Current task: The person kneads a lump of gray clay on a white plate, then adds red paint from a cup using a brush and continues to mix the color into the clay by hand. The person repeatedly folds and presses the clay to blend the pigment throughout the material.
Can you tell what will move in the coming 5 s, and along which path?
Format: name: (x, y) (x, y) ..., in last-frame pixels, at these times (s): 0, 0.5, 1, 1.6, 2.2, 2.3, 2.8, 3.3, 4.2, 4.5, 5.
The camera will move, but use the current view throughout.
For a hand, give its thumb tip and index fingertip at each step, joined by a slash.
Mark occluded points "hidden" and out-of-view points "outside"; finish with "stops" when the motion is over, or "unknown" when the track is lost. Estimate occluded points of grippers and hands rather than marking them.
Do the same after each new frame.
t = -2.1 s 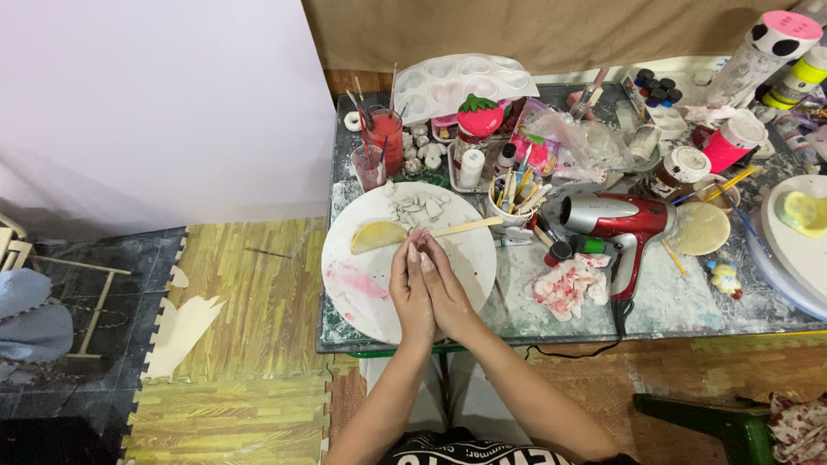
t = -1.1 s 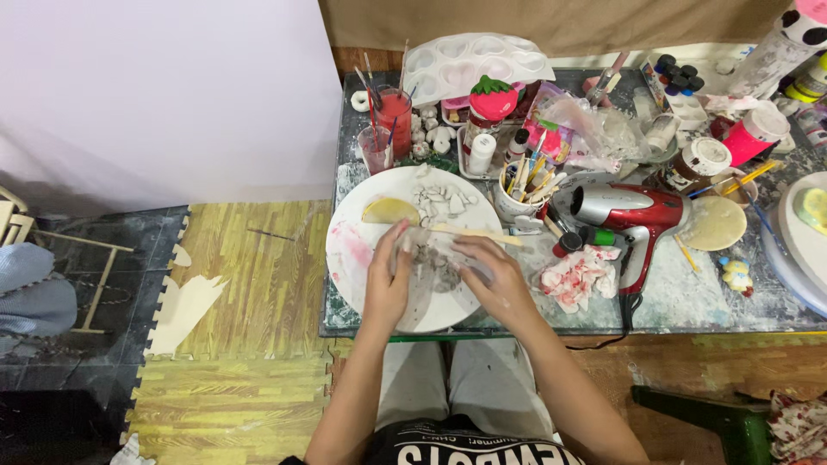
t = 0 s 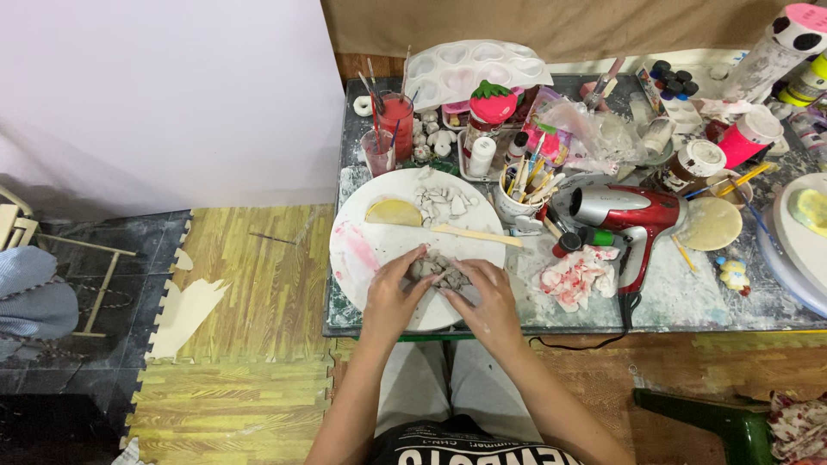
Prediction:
gray clay pieces: (435, 270) (434, 269) (428, 268) (428, 266) (431, 265) (419, 268) (400, 271) (403, 274) (407, 283) (408, 276) (398, 271)
left hand: (433, 279)/(422, 246) (430, 287)/(423, 248) (429, 281)/(422, 251) (429, 280)/(422, 236) (428, 282)/(430, 244) (428, 281)/(414, 238) (422, 283)/(387, 243) (422, 287)/(394, 239) (433, 300)/(392, 243) (424, 308)/(374, 247) (401, 286)/(370, 259)
right hand: (447, 294)/(453, 262) (447, 276)/(452, 257) (445, 284)/(440, 262) (445, 298)/(440, 271) (438, 230)/(429, 209) (407, 227)/(395, 209) (388, 246)/(381, 219) (399, 247)/(395, 219) (400, 265)/(402, 246) (400, 260)/(409, 254) (403, 264)/(408, 252)

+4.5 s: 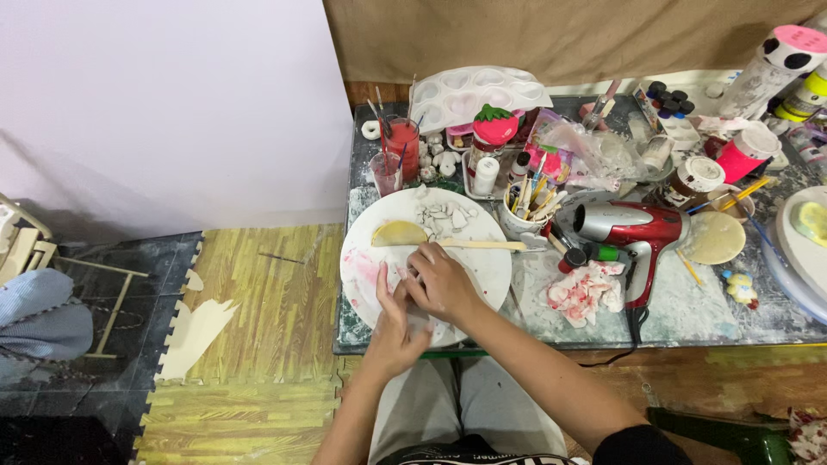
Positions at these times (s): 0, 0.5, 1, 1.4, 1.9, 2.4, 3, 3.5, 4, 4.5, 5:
gray clay pieces: (412, 292) (403, 287) (404, 291) (410, 296) (438, 283) stops
left hand: (429, 324)/(379, 264) (406, 302)/(374, 275) (411, 308)/(386, 273) (412, 304)/(386, 268) (447, 310)/(417, 259) (443, 306)/(412, 254) (473, 273)/(453, 233) (421, 297)/(417, 260) (429, 302)/(426, 248) (435, 302)/(430, 251) (425, 300)/(420, 257)
right hand: (404, 276)/(413, 270) (407, 280)/(412, 268) (400, 288)/(413, 285) (404, 284)/(408, 272) (456, 250)/(455, 238) (462, 287)/(452, 262) (525, 241)/(475, 210) (456, 309)/(454, 269) (450, 297)/(453, 265) (445, 296)/(446, 268) (435, 303)/(432, 259)

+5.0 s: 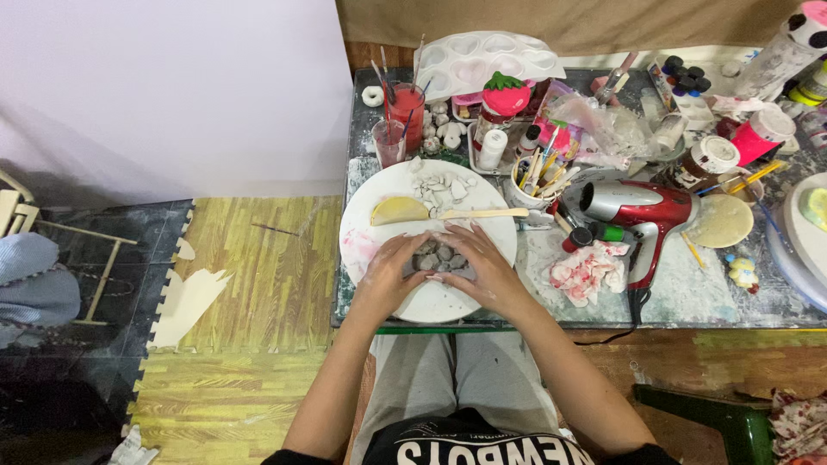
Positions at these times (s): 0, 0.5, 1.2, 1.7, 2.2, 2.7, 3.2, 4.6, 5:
gray clay pieces: (438, 258) (436, 260) (441, 268) (444, 263) (446, 259) (446, 261) (448, 257) (457, 261) (457, 259)
left hand: (428, 277)/(424, 233) (419, 267)/(425, 237) (429, 277)/(435, 245) (432, 273)/(432, 251) (430, 269)/(431, 253) (428, 273)/(432, 257) (430, 270)/(431, 252) (445, 281)/(450, 239) (446, 274)/(447, 246)
right hand: (439, 280)/(437, 235) (438, 280)/(435, 246) (440, 283)/(443, 253) (447, 279)/(448, 247) (448, 274)/(450, 244) (450, 275)/(446, 249) (448, 276)/(444, 256) (474, 284)/(469, 245) (468, 277)/(466, 246)

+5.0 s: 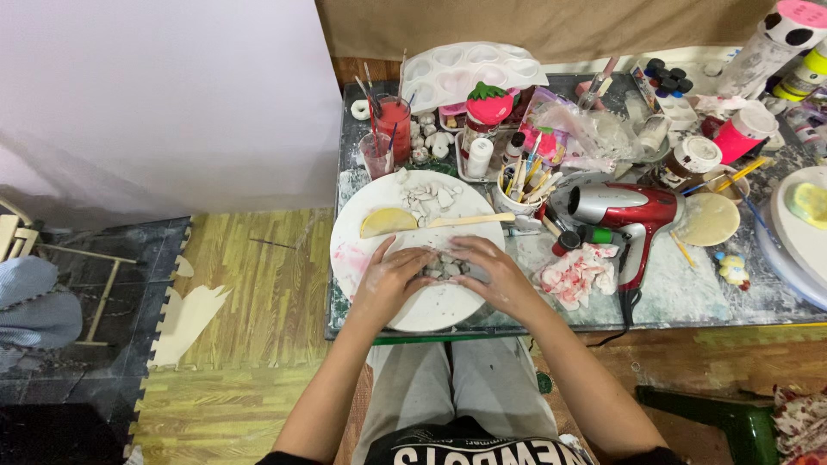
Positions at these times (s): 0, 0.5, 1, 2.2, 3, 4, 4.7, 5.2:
gray clay pieces: (443, 267) (443, 264) (444, 263) (439, 261) (413, 265) (431, 260) (430, 271) (396, 282)
left hand: (432, 283)/(432, 255) (430, 280)/(430, 248) (427, 280)/(430, 244) (434, 290)/(429, 241) (385, 270)/(384, 237) (406, 254)/(405, 231) (406, 253)/(409, 227) (321, 272)/(339, 236)
right hand: (455, 285)/(451, 255) (452, 276)/(452, 252) (456, 281)/(454, 249) (476, 287)/(475, 253) (411, 285)/(415, 239) (432, 254)/(427, 239) (441, 278)/(442, 244) (399, 304)/(396, 261)

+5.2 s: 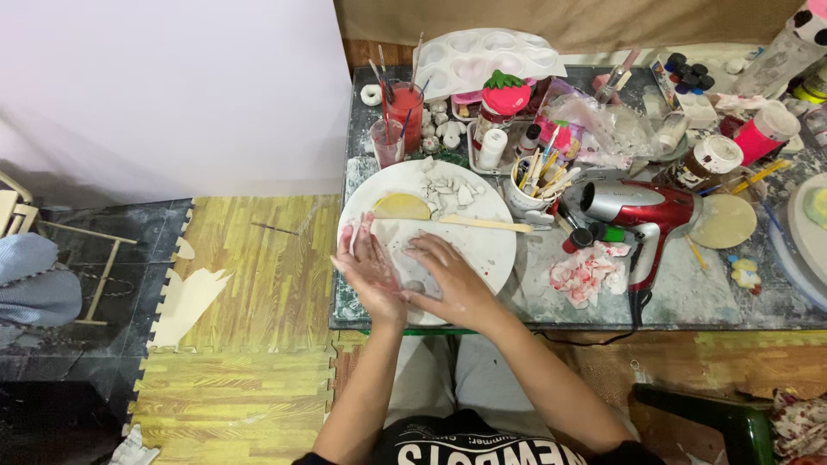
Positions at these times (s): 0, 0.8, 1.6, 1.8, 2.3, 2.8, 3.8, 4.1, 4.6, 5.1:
gray clay pieces: (408, 275) (445, 261) (445, 258) (446, 260) (445, 260) (439, 265) stops
small clear cup of red paint with two brushes: (388, 142) (388, 142) (388, 142) (389, 142) (417, 117) (498, 211) (479, 244) (475, 244) (472, 242) (467, 245)
left hand: (332, 262)/(351, 226) (462, 271)/(446, 232) (464, 272)/(445, 244) (460, 268)/(442, 252) (468, 279)/(443, 239) (449, 292)/(429, 239) (437, 292)/(421, 249) stops
right hand: (411, 297)/(409, 253) (470, 233)/(464, 210) (389, 160)/(401, 115) (385, 164)/(397, 113) (409, 139)/(419, 86) (506, 244)/(482, 188) (484, 257)/(466, 227) (486, 260)/(467, 232) (487, 263)/(463, 231) (487, 264)/(460, 231)

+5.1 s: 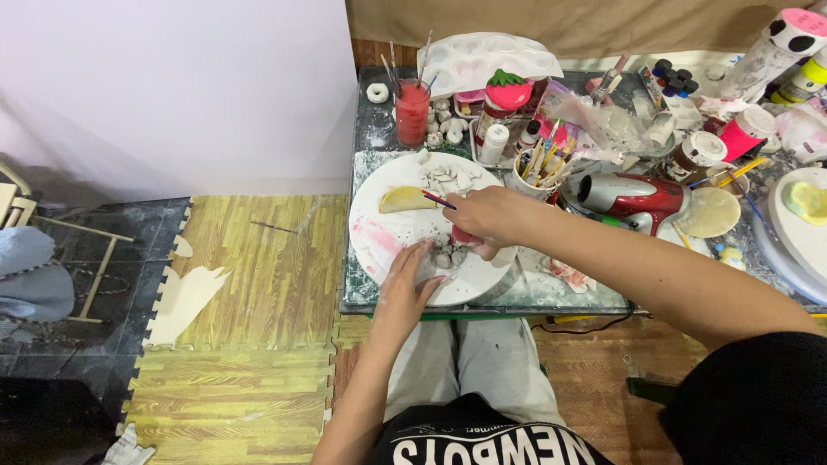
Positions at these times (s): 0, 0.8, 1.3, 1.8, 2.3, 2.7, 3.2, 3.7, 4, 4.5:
small clear cup of red paint with two brushes: (470, 231) (477, 219) (483, 120) (380, 125) (379, 136) (376, 125) (378, 131) (370, 124) (374, 118) (374, 118)
right hand: (487, 252)/(462, 220) (485, 242)/(469, 210) (475, 134)/(481, 88) (382, 146)/(370, 106) (382, 149)/(371, 118) (382, 137)/(369, 103) (380, 129)/(365, 102) (374, 138)/(350, 102) (423, 171)/(406, 138) (456, 284)/(462, 238)

